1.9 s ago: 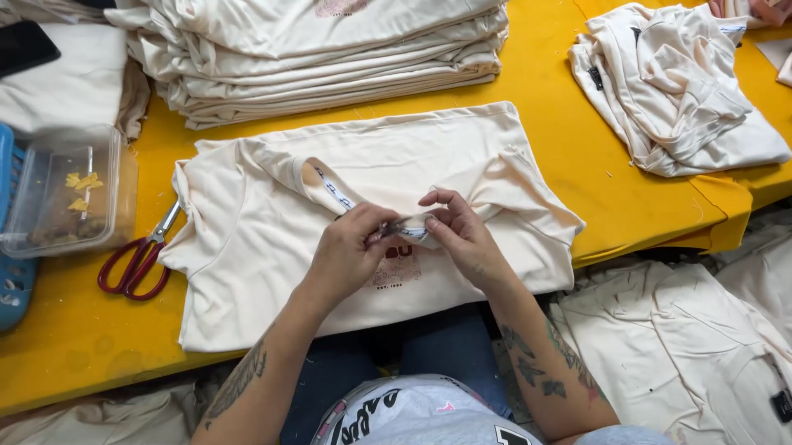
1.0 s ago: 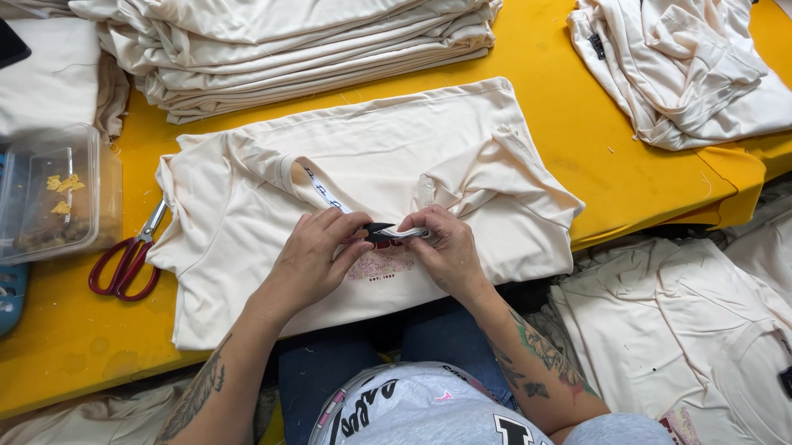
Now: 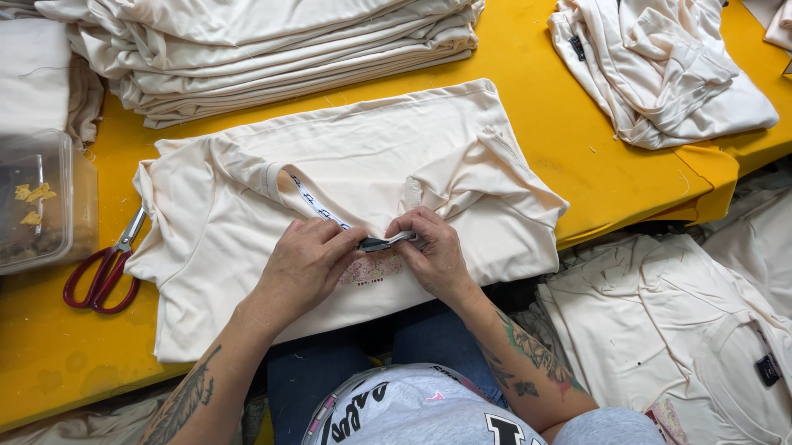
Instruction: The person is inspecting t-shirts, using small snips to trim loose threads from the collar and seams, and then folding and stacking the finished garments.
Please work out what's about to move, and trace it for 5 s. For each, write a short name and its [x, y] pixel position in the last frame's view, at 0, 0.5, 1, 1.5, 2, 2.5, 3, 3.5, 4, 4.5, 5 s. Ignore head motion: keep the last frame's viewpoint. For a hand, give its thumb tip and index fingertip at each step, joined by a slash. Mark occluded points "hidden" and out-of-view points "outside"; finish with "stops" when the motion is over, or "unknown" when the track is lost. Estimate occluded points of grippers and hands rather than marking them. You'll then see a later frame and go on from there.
left hand: [363, 250]/[367, 232] [366, 249]/[371, 228] [368, 247]/[373, 226] [371, 246]/[378, 228] [367, 246]/[373, 224] [368, 246]/[375, 226] [368, 246]/[377, 226] [369, 247]/[377, 227] [368, 242]/[376, 226] [368, 247]/[375, 225] [377, 260]/[371, 212]

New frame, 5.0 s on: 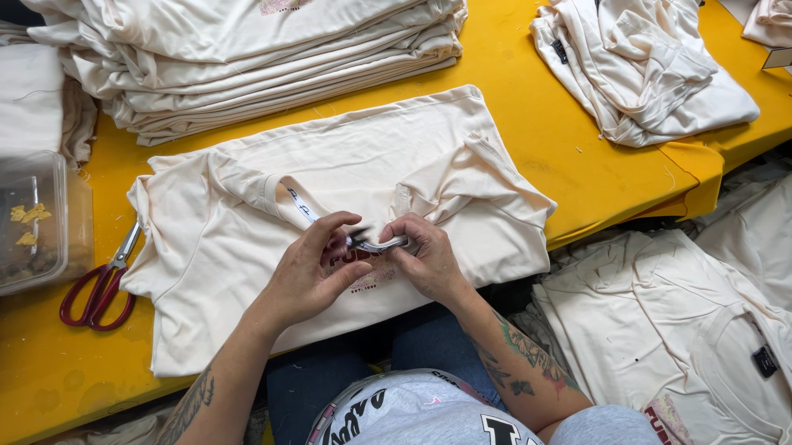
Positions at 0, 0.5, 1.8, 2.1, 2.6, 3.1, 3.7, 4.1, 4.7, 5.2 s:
small pink thread snips with black blades: [346, 242] [357, 262] [366, 253] [359, 260] [347, 256] [366, 279] [354, 263] [369, 252] [374, 251] [348, 243]
left hand: [368, 266]/[360, 219] [363, 257]/[363, 220] [356, 251]/[357, 204] [358, 252]/[359, 209] [355, 265]/[356, 221] [375, 256]/[383, 228] [360, 276]/[363, 247] [366, 261]/[373, 241] [369, 257]/[377, 242] [348, 253]/[355, 231]
right hand: [381, 246]/[381, 242] [373, 252]/[375, 245] [367, 251]/[374, 244] [370, 251]/[373, 244] [374, 249]/[376, 242] [376, 248]/[377, 240] [384, 260]/[387, 228] [403, 238]/[404, 206] stops

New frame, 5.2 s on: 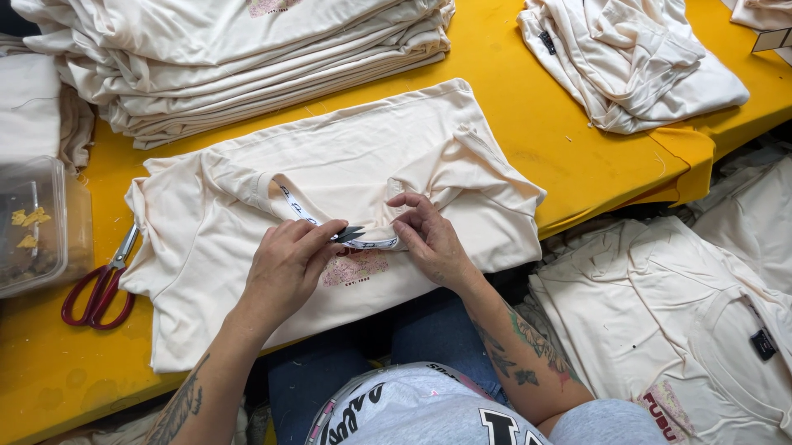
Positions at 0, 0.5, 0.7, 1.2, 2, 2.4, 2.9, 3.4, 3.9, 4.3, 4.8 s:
small pink thread snips with black blades: [339, 235] [342, 250] [342, 250] [338, 247] [337, 250] [339, 251] [352, 257] [339, 275] [340, 265] [349, 260] [335, 255]
left hand: [339, 244]/[346, 223] [341, 261]/[348, 237] [340, 260]/[348, 236] [343, 258]/[345, 230] [340, 261]/[341, 235] [339, 261]/[343, 239] [360, 252]/[361, 209] [365, 276]/[371, 264] [368, 266]/[369, 261] [370, 272]/[364, 256] [354, 251]/[367, 245]
right hand: [397, 224]/[391, 202] [390, 226]/[386, 208] [396, 222]/[388, 208] [378, 237]/[381, 212] [388, 219]/[378, 199] [369, 240]/[371, 203] [377, 225]/[376, 189] [392, 221]/[383, 196] [394, 219]/[386, 194] [381, 253]/[395, 197] [491, 181]/[528, 154]

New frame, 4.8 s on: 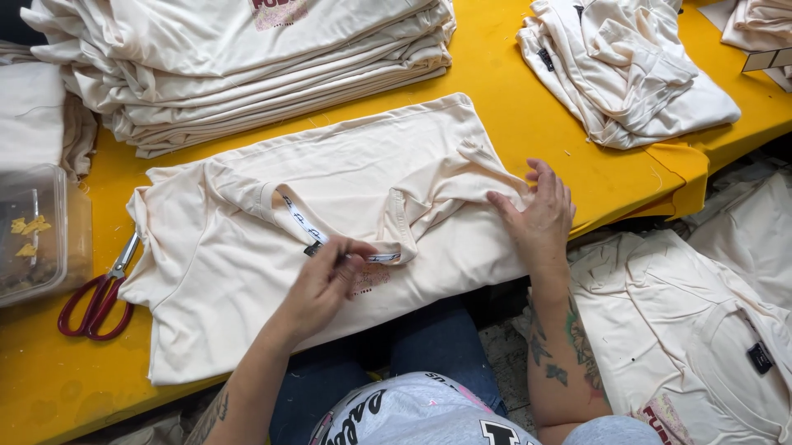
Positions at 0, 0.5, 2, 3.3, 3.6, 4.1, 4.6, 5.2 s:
cream FUBU t-shirt: [328, 237] [326, 239] [330, 240] [331, 230] [321, 232] [341, 226] [336, 229] [357, 216]
small pink thread snips with black blades: [340, 261] [289, 194] [319, 265] [166, 286] [87, 334] [174, 280] [177, 285] [152, 254]
left hand: [359, 256]/[372, 251] [304, 182]/[312, 164] [304, 237]/[334, 222] [185, 266]/[206, 255] [99, 317]/[86, 306] [174, 289]/[172, 270] [183, 266]/[189, 243] [174, 233]/[208, 230]
right hand: [494, 189]/[530, 163] [508, 206]/[505, 203] [483, 209]/[489, 193] [443, 223]/[447, 208] [358, 199]/[358, 174] [181, 240]/[197, 242] [249, 229]/[246, 231] [352, 188]/[340, 191]

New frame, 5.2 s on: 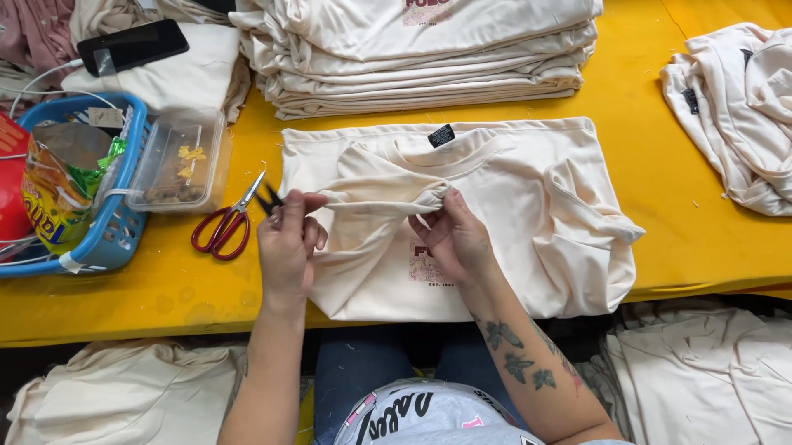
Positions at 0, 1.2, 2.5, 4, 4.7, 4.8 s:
small pink thread snips with black blades: [273, 208] [351, 257] [341, 257] [311, 305] [329, 279] [326, 279]
left hand: [294, 194]/[320, 199] [352, 266]/[353, 236] [360, 266]/[346, 227] [336, 313]/[338, 289] [315, 286]/[330, 276] [310, 284]/[332, 273]
right hand: [451, 193]/[438, 192] [395, 231]/[400, 217] [378, 246]/[384, 223] [366, 252]/[369, 252] [420, 193]/[417, 176] [413, 199]/[417, 180]

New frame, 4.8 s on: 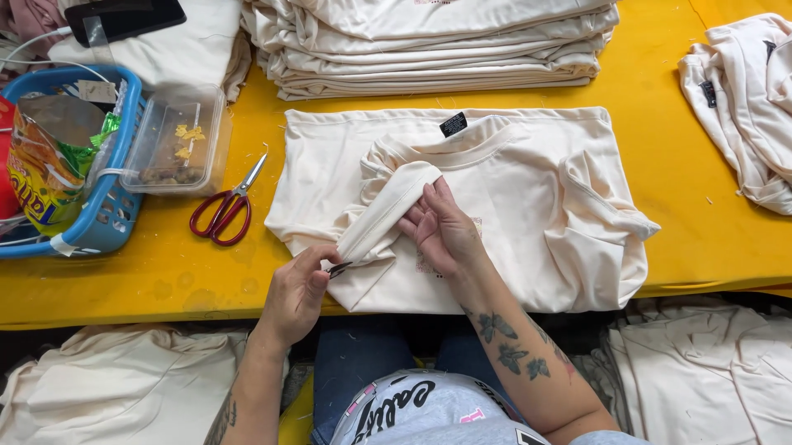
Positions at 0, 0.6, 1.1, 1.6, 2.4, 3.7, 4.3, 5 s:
cream FUBU t-shirt: [458, 210] [454, 210] [450, 206] [441, 208] [444, 207] [451, 209] [441, 206] [432, 207]
small pink thread snips with black blades: [335, 268] [312, 262] [244, 201] [264, 160] [285, 114] [283, 114] [284, 123] [278, 114]
left hand: [319, 273]/[341, 261] [286, 245]/[344, 256] [228, 192]/[255, 198] [292, 81]/[303, 135] [273, 89]/[296, 132] [270, 89]/[293, 133] [313, 116]/[282, 146] [297, 112]/[280, 118]
right hand: [425, 187]/[427, 167] [413, 201]/[420, 175] [561, 147]/[559, 136] [595, 118]/[598, 106] [499, 156]/[501, 143] [473, 83]/[474, 80] [591, 108]/[622, 93] [656, 106]/[655, 108]

